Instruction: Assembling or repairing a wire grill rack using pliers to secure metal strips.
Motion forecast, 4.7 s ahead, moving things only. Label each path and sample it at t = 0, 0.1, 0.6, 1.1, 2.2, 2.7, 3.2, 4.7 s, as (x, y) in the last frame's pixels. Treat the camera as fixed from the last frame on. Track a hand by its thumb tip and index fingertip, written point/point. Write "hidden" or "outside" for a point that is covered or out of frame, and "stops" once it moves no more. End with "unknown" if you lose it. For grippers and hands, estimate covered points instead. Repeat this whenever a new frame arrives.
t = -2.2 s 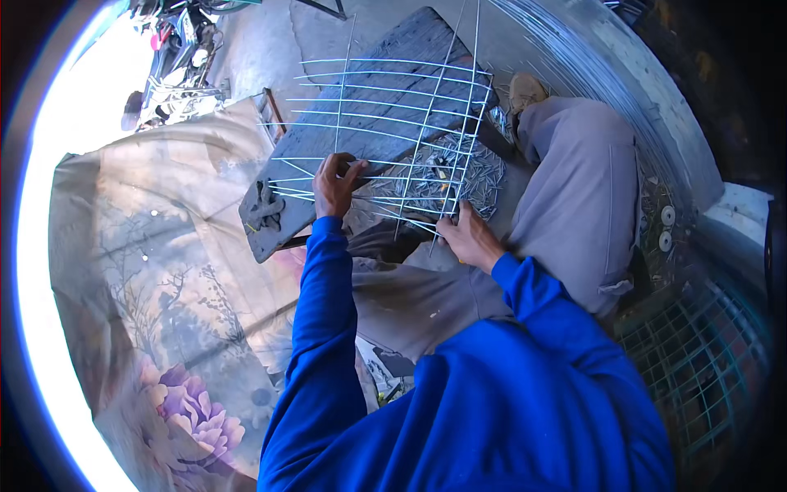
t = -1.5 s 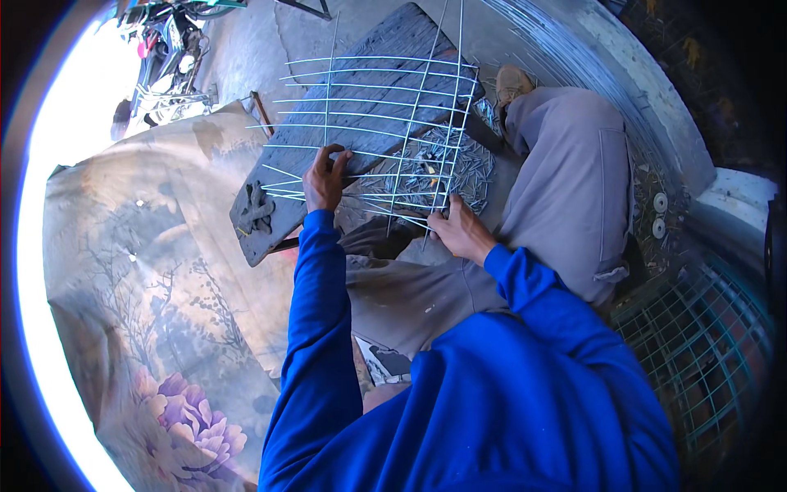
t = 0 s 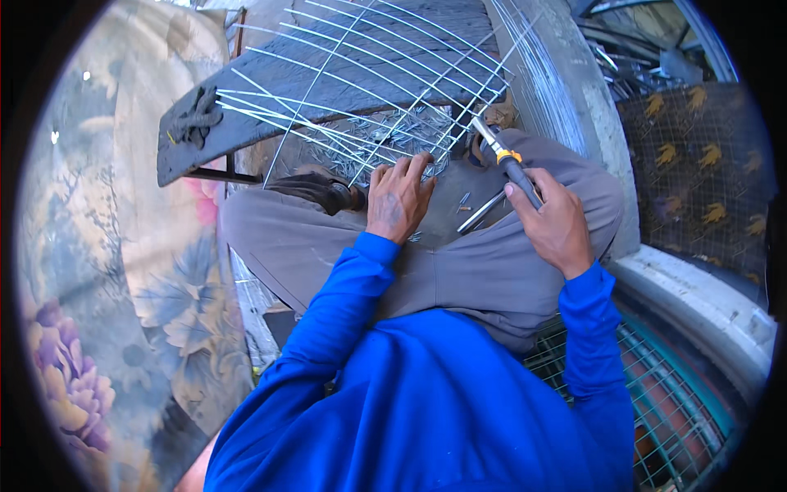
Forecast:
pliers with yellow and black handles: (509, 161) (496, 152) (473, 142) (477, 140) (490, 147) (530, 140) (506, 166) (501, 163)
right hand: (513, 184)/(524, 186) (501, 176)/(511, 177) (478, 165)/(494, 170) (477, 161)/(492, 163) (492, 165)/(500, 169) (528, 164)/(529, 165) (515, 187)/(524, 182) (506, 192)/(519, 189)

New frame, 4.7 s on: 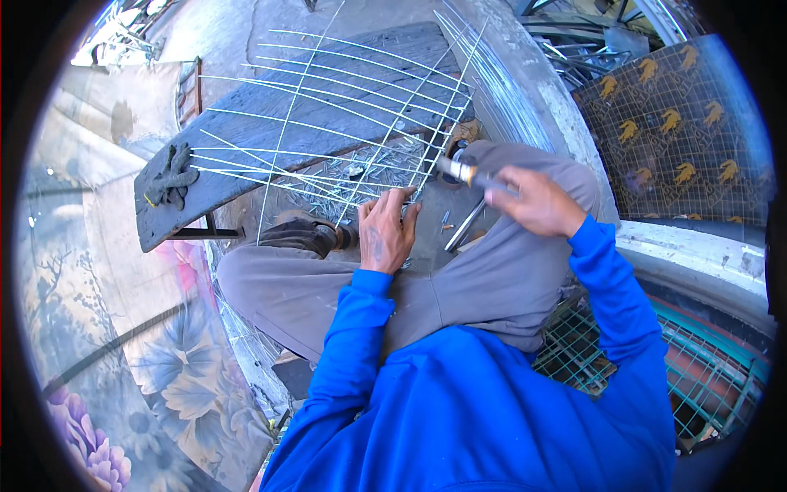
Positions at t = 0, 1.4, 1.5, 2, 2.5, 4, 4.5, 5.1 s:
pliers with yellow and black handles: (477, 178) (450, 165) (449, 163) (454, 160) (454, 163) (483, 184) (504, 159) (483, 176)
right hand: (489, 206)/(499, 200) (459, 186)/(468, 188) (457, 178)/(471, 175) (464, 175)/(478, 176) (462, 186)/(472, 179) (498, 202)/(505, 187) (516, 176)/(523, 169) (495, 195)/(503, 189)

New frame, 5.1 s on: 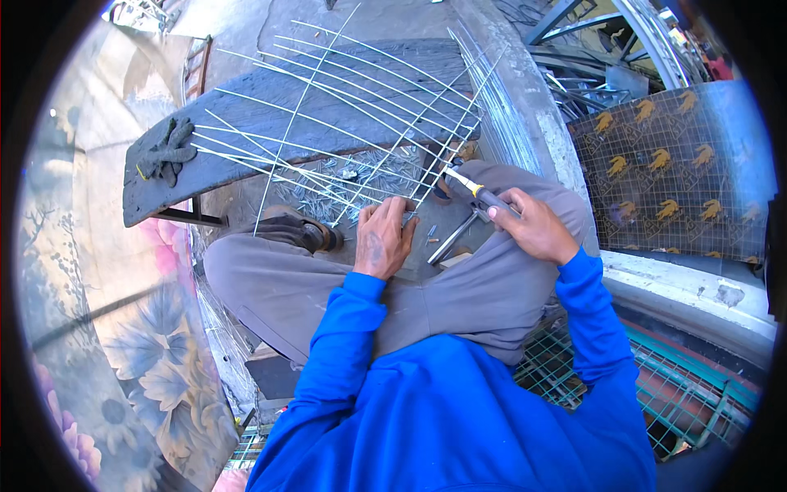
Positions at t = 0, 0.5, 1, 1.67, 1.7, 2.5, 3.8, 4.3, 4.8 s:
pliers with yellow and black handles: (482, 193) (490, 196) (462, 186) (412, 188) (416, 187) (429, 200) (467, 199) stops
left hand: (415, 221)/(409, 210) (404, 217)/(396, 204) (381, 186)/(367, 184) (403, 218)/(387, 194) (402, 219)/(386, 195) (405, 216)/(391, 199) (405, 208)/(395, 172) stops
right hand: (492, 212)/(498, 207) (497, 221)/(508, 218) (469, 217)/(479, 209) (434, 200)/(441, 194) (434, 199)/(440, 193) (449, 226)/(453, 218) (480, 227)/(486, 216) (478, 230)/(486, 219) (473, 236)/(478, 221)

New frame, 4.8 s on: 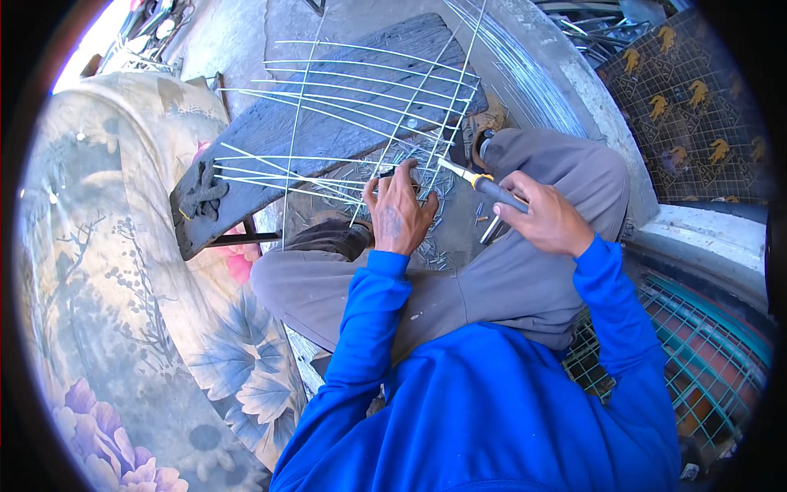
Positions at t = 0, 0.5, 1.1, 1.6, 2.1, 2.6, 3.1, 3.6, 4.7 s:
wire grill rack: (352, 124) (347, 124) (350, 124) (351, 122) (351, 122) (354, 124) (352, 124) (351, 107) (326, 124)
pliers with yellow and black handles: (482, 183) (479, 183) (483, 190) (483, 189) (484, 190) (485, 190) (525, 155) (574, 127) (449, 88)
left hand: (433, 197)/(414, 163) (435, 195)/(414, 162) (380, 137)/(346, 119) (377, 134)/(343, 123) (367, 123)/(337, 107) (364, 119)/(333, 108) (459, 140)/(397, 107) (423, 157)/(423, 120) (446, 148)/(429, 132)
right hand: (497, 219)/(504, 199) (496, 210)/(502, 196) (499, 218)/(505, 204) (498, 217)/(504, 201) (498, 218)/(503, 203) (497, 216)/(504, 204) (524, 175)/(519, 180) (565, 174)/(564, 155) (473, 115)/(472, 105)

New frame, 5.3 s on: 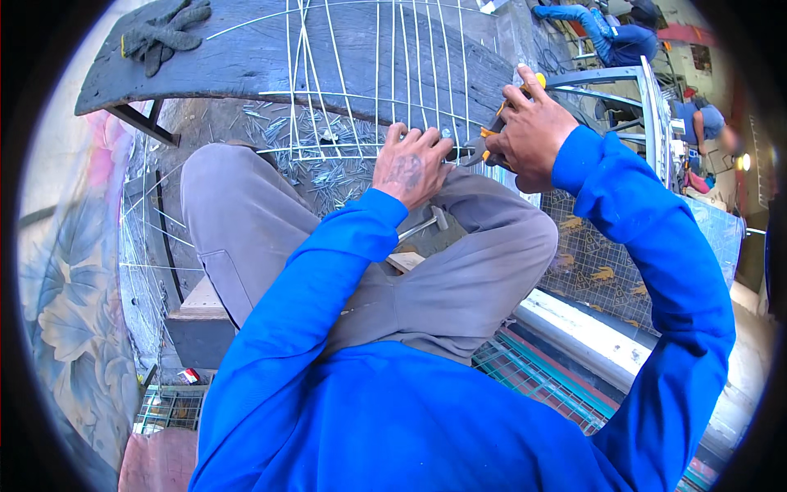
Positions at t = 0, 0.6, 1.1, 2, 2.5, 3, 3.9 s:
pliers with yellow and black handles: (494, 133) (495, 142) (497, 147) (515, 161) (518, 184) (494, 161) (493, 155)
left hand: (451, 168)/(447, 148) (449, 167)/(445, 149) (451, 167)/(447, 150) (452, 166)/(448, 147) (382, 138)/(377, 111) (320, 154)/(320, 149) (409, 133)/(422, 144)
right hand: (521, 163)/(500, 147) (515, 165)/(503, 153) (521, 165)/(513, 157) (546, 196)/(530, 167) (537, 227)/(539, 199) (525, 197)/(509, 169) (529, 184)/(507, 164)

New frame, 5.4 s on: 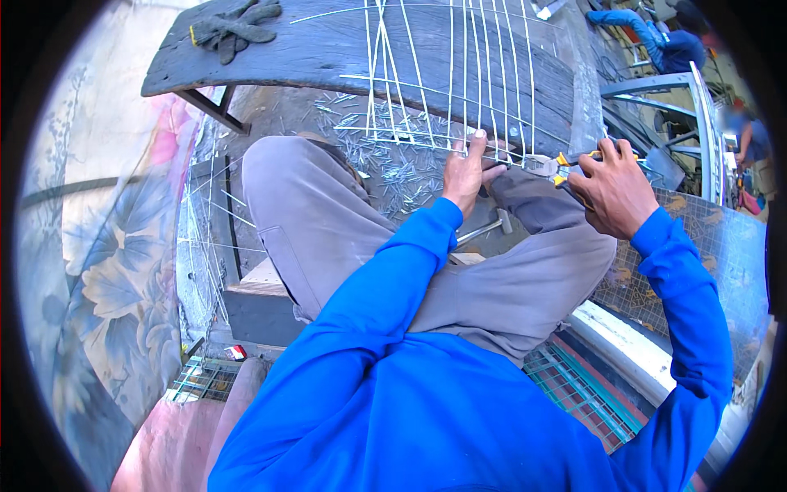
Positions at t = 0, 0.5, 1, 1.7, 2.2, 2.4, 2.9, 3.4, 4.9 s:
wire grill rack: (443, 64) (441, 61) (434, 61) (441, 66) (436, 68) (445, 74) (447, 88) (450, 93) (429, 93)
pliers with yellow and black handles: (567, 170) (566, 169) (577, 173) (502, 152) (531, 187) (524, 172) (452, 143) (463, 135) (521, 258)
left hand: (479, 131)/(482, 137) (380, 125)/(382, 118) (378, 125)/(386, 121) (405, 154)/(349, 141) (396, 145)/(386, 117) (426, 172)/(410, 169) (446, 205)/(433, 194) (458, 224)/(452, 213) (451, 208)/(438, 215)
right hand: (592, 204)/(581, 185) (592, 207)/(583, 188) (598, 214)/(593, 186) (511, 177)/(498, 174) (533, 217)/(522, 207) (533, 202)/(519, 195) (463, 175)/(466, 166) (463, 165)/(463, 169) (523, 288)/(514, 283)

